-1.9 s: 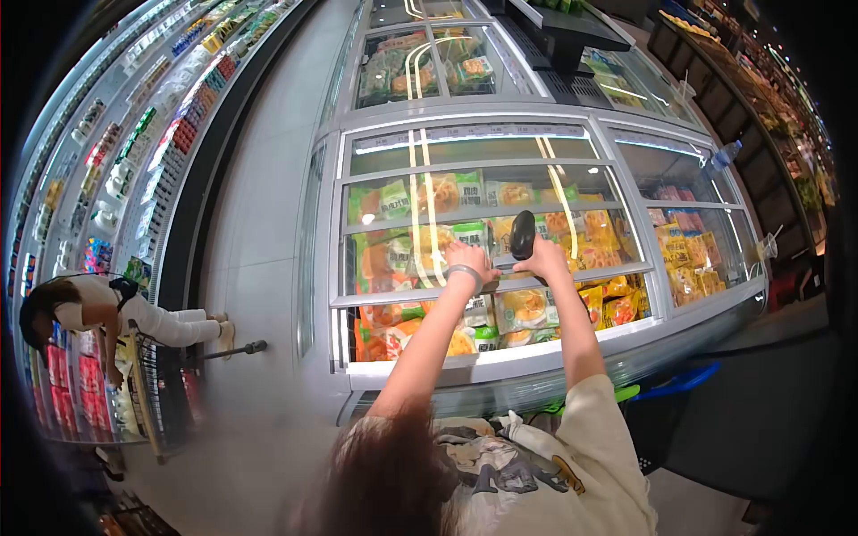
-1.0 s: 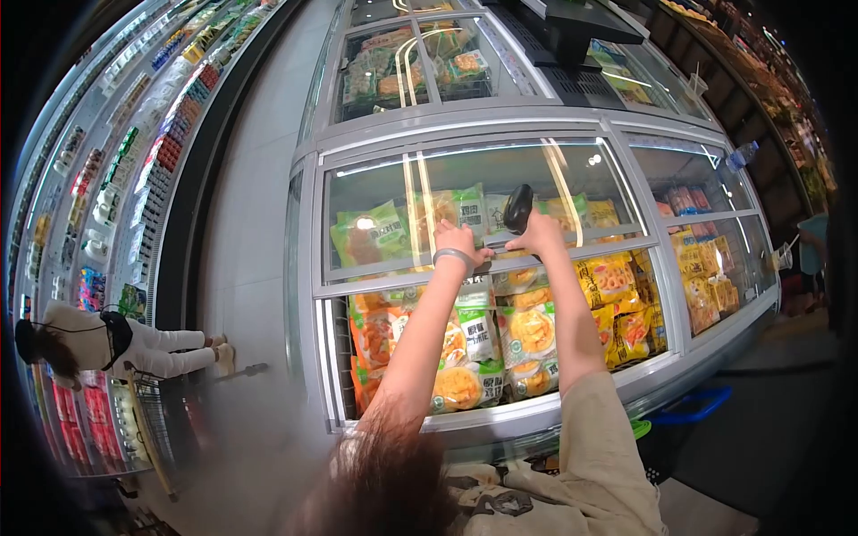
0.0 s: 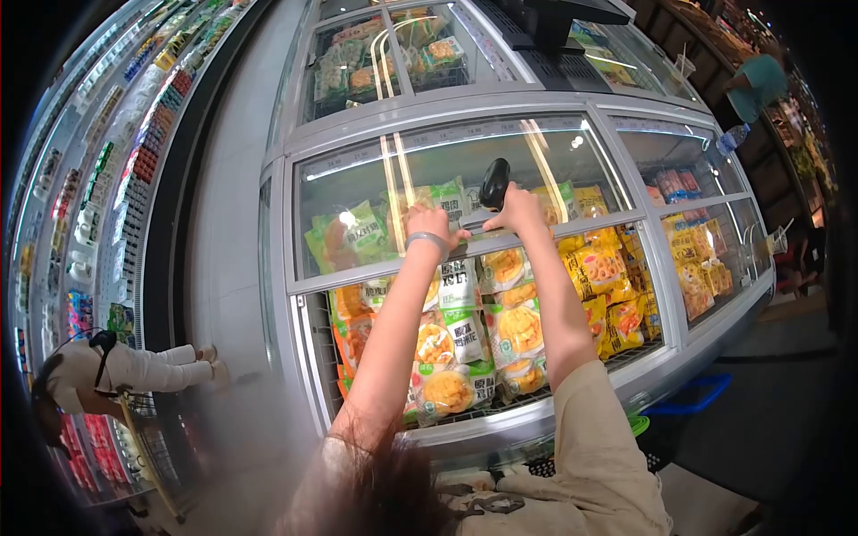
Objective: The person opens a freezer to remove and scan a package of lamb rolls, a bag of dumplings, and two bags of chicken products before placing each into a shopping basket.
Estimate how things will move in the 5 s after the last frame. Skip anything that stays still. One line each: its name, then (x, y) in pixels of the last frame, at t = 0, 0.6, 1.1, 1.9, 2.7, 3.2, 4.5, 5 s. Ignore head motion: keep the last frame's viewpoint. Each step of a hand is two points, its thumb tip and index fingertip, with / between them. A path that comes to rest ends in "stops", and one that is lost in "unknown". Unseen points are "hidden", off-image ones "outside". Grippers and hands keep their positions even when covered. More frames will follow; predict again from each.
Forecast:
sliding glass freezer lid: (453, 188) (454, 193) (438, 201) (423, 223) (421, 216) (412, 218) (425, 201) (434, 192)
black handheld barcode scanner: (495, 185) (499, 187) (509, 193) stops
left hand: (469, 237)/(434, 217) (468, 236)/(433, 215) (472, 240)/(437, 229) (439, 254)/(425, 236) (358, 311)/(348, 313) (346, 305)/(338, 313) (357, 303)/(353, 308) (354, 334)/(351, 333)

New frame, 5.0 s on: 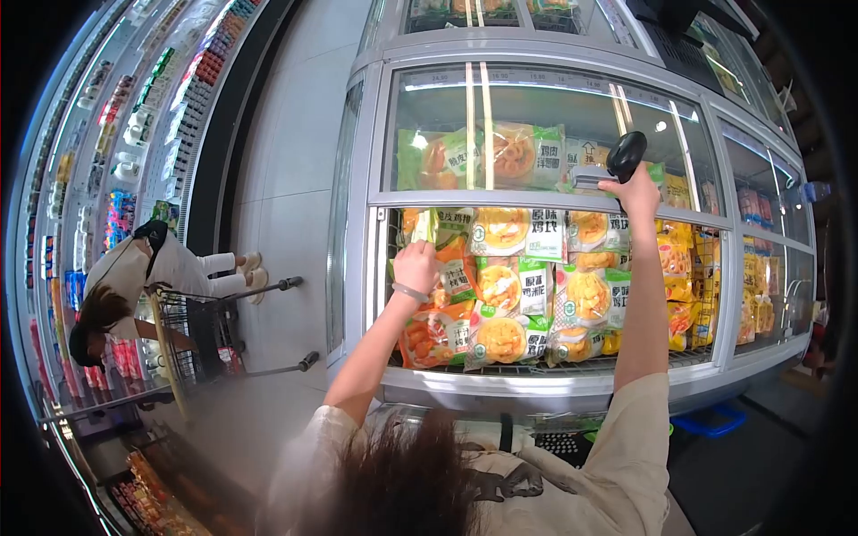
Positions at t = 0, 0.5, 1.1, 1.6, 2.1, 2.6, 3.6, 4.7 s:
sliding glass freezer lid: (556, 134) (553, 131) (572, 123) stops
black handheld barcode scanner: (626, 157) (630, 169) (579, 377) (564, 473) (568, 460) (551, 520) (506, 509) (534, 518)
green bag of chicken cutlets: (436, 226) (431, 272) outside outside (416, 514) outside (394, 469) (364, 490)
left hand: (433, 261)/(432, 259) (439, 293)/(442, 287) (349, 468)/(334, 473) (390, 452)/(381, 450) (365, 459)/(365, 456) (473, 494)/(460, 462) (431, 455)/(441, 423) (407, 464)/(415, 430)
right hand: (603, 185)/(629, 166) (608, 190)/(628, 178) (557, 398)/(557, 357) (533, 493)/(555, 447) (526, 472)/(544, 449) (500, 518)/(528, 512) (465, 516)/(494, 506) (494, 515)/(497, 511)

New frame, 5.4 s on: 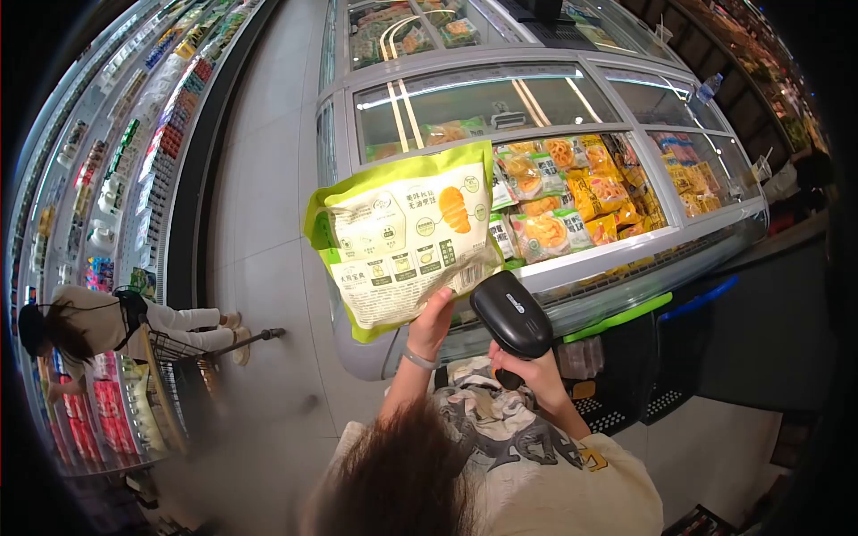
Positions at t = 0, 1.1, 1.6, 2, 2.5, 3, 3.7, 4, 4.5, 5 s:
black handheld barcode scanner: (511, 318) hidden hidden (603, 330) (625, 412) (626, 482) (621, 456) (610, 453) (603, 445) (610, 444)
green bag of chicken cutlets: (409, 239) (568, 294) (504, 319) (479, 314) (585, 373) (620, 452) (576, 379) (560, 377) (546, 373) (563, 371)
left hand: (445, 291)/(441, 260) (508, 350)/(513, 281) (438, 326)/(452, 299) (440, 337)/(440, 309) (568, 384)/(567, 363) (627, 450)/(625, 437) (577, 366)/(572, 367) (560, 363)/(556, 363) (545, 357)/(541, 356) (560, 346)/(556, 349)
right hand: (497, 356)/(496, 344) (545, 317)/(544, 281) (568, 324)/(557, 305) (575, 362)/(588, 326) (610, 438)/(627, 408) (614, 489)/(619, 481) (613, 460)/(615, 450) (605, 454)/(602, 446) (601, 443)/(595, 440) (607, 442)/(601, 439)

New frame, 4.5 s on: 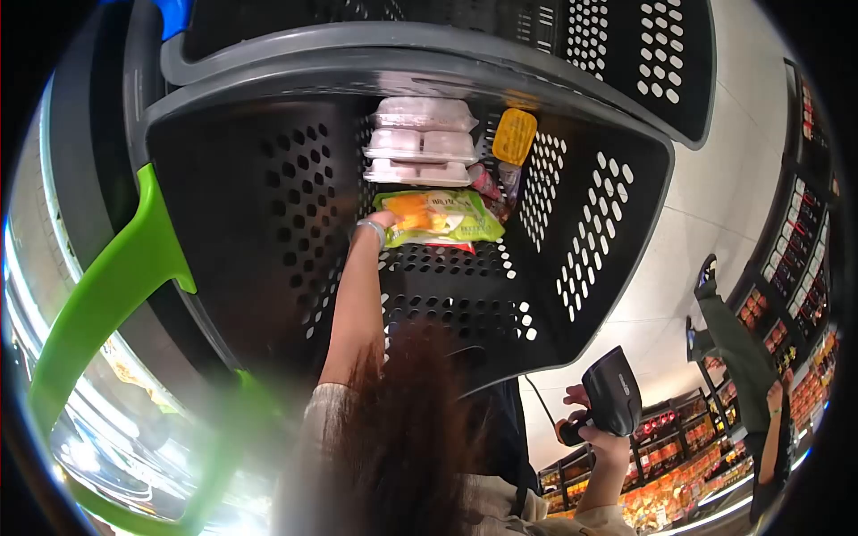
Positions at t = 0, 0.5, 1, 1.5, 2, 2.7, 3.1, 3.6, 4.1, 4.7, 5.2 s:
black handheld barcode scanner: (610, 395) (615, 415) hidden hidden hidden hidden (173, 478) (194, 436) (195, 427) (181, 443) outside
orange bag of chicken wings: (219, 413) (219, 413) (219, 413) (219, 413) (219, 413) (219, 413) (219, 413) (222, 424) (220, 431) (191, 480) outside
left hand: (402, 216)/(400, 216) (380, 200)/(386, 204) (277, 483)/(293, 460) outside outside outside/(202, 535) (212, 466)/(212, 461) (224, 441)/(236, 442) (217, 446)/(234, 448) (186, 493)/(191, 494) outside
right hand: (583, 435)/(588, 379) (583, 458)/(591, 398) unknown

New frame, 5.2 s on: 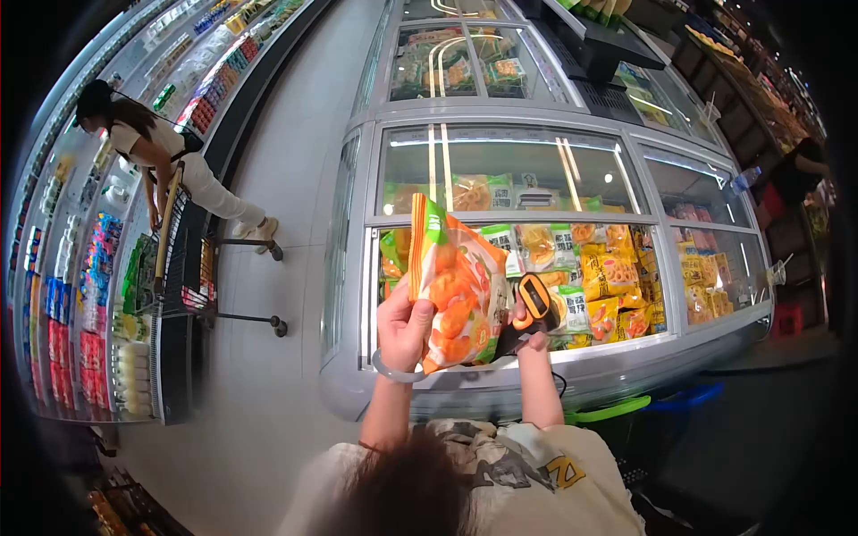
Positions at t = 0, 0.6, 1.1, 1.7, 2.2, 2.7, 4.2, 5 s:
black handheld barcode scanner: (534, 308) (567, 358) (578, 366) (635, 360) (585, 317) (582, 319) (573, 354) (519, 391)
orange bag of chicken wings: (456, 288) (488, 314) (502, 297) (476, 317) (495, 351) (483, 324) (476, 338) (406, 298)
left hand: (426, 301)/(434, 279) (405, 360)/(433, 306) (511, 370)/(507, 332) (457, 350)/(484, 345) (510, 391)/(544, 402) (407, 356)/(441, 333) (424, 382)/(433, 337) (375, 359)/(371, 317)
right hand: (529, 343)/(527, 296) (558, 395)/(554, 353) (547, 404)/(572, 351) (610, 396)/(627, 304) (574, 353)/(566, 307) (569, 361)/(571, 312) (562, 397)/(567, 341) (509, 435)/(528, 400)

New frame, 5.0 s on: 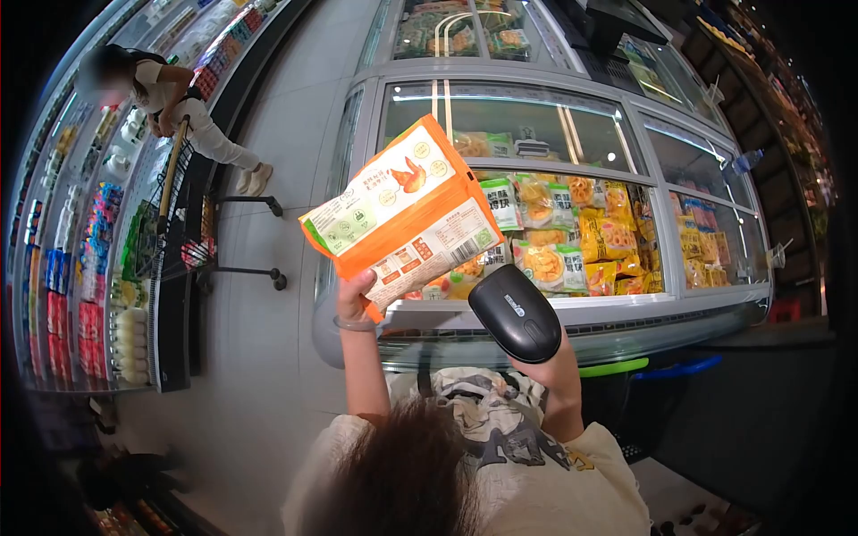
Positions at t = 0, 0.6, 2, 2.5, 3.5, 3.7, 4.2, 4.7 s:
black handheld barcode scanner: (515, 315) (510, 314) (567, 260) (574, 271) (550, 469) (557, 504) outside (575, 523)
orange bag of chicken wings: (402, 217) (410, 220) (519, 366) (530, 328) (512, 405) (518, 409) (561, 440) (533, 410)
left hand: (369, 272)/(367, 234) (374, 274)/(377, 234) (474, 349)/(517, 344) (490, 330)/(523, 332) (475, 420)/(486, 394) (489, 428)/(499, 404) (547, 456)/(549, 438) (537, 417)/(523, 415)
right hand: (505, 364)/(524, 326) (501, 361)/(521, 321) (561, 287)/(526, 256) (547, 306)/(549, 280) (524, 469)/(538, 460) (540, 502)/(549, 494) (596, 535)/(600, 529) (569, 523)/(570, 519)

